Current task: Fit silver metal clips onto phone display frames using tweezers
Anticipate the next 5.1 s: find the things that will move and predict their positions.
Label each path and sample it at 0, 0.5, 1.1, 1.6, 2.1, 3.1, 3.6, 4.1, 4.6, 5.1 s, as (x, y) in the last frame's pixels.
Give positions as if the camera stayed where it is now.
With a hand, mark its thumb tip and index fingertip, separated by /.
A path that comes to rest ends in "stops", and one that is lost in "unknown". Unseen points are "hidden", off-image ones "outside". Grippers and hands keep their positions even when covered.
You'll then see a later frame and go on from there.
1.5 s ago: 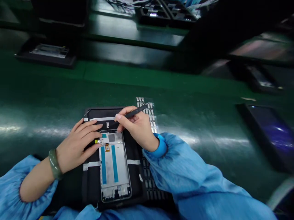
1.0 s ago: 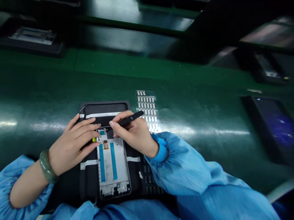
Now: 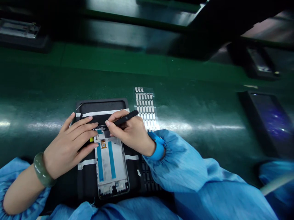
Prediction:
black tweezers: (121, 120) (120, 120) (127, 112) (121, 120) (118, 121) (118, 122) (111, 128) (119, 120) (117, 121) (116, 123)
left hand: (93, 144)/(98, 136) (95, 143)/(103, 133) (98, 144)/(103, 132) (99, 143)/(103, 129) stops
right hand: (108, 122)/(109, 123) (108, 122)/(108, 123) (110, 116)/(112, 111) (108, 123)/(106, 120) (106, 124)/(105, 122) (107, 124)/(103, 123) (104, 127)/(98, 127) (106, 123)/(104, 121) (105, 123)/(104, 122) (104, 125)/(102, 124)

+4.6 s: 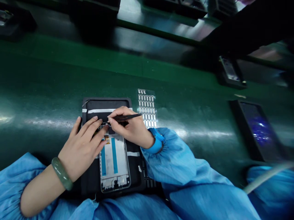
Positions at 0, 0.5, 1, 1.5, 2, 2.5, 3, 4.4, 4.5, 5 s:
black tweezers: (123, 118) (122, 120) (117, 116) (124, 116) (118, 122) (121, 121) (117, 98) hidden hidden hidden
white-taped black tray with phone frame: (112, 149) (112, 149) (112, 149) (112, 149) (112, 149) (112, 149) (116, 155) (130, 33) stops
plain black tray with phone frame: (230, 71) (230, 71) (230, 71) (230, 71) (230, 71) (230, 71) (230, 71) (225, 58) (223, 59) (199, 69)
left hand: (104, 140)/(108, 127) (104, 140)/(108, 126) (108, 147)/(107, 128) (107, 144)/(107, 128) (106, 144)/(106, 128) (107, 144)/(108, 129) (102, 145)/(108, 131) (89, 128)/(93, 118) (89, 128)/(93, 118) (93, 132)/(96, 120)
right hand: (111, 119)/(110, 118) (110, 121)/(109, 120) (107, 119)/(105, 116) (112, 118)/(111, 116) (110, 122)/(108, 122) (111, 122)/(110, 121) (128, 98)/(126, 96) (211, 75)/(211, 74) (204, 74)/(204, 73) (176, 89)/(172, 83)

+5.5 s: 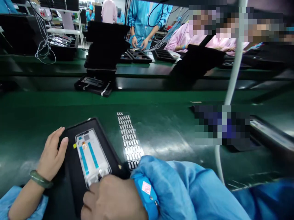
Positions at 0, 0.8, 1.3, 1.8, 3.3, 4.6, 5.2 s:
black tweezers: hidden (132, 107) (135, 103) (128, 107) (103, 119) stops
clear sheet of silver metal clips: (133, 153) (133, 153) (133, 151) (127, 149) (118, 142) stops
small silver metal clip: hidden hidden hidden (123, 112) (91, 130) stops
left hand: (67, 140)/(65, 128) (129, 155)/(129, 140) (127, 155)/(128, 145) (122, 147)/(121, 136) (86, 139)/(86, 145) unknown
right hand: (91, 213)/(91, 210) (125, 105)/(129, 107) (129, 97)/(132, 103) (123, 100)/(127, 105) (95, 119)/(99, 123) (95, 120)/(98, 125) (96, 120)/(98, 121)

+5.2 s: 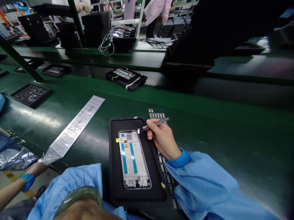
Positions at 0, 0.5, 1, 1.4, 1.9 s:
black tweezers: (155, 124) (159, 123) (154, 116) (158, 118) (152, 124)
small silver metal clip: (139, 131) (140, 127) (133, 122) (138, 122) (130, 129)
right hand: (147, 120)/(148, 122) (154, 120)/(153, 123) (142, 119)/(145, 117) (146, 118)/(149, 117) (139, 126)/(142, 125)

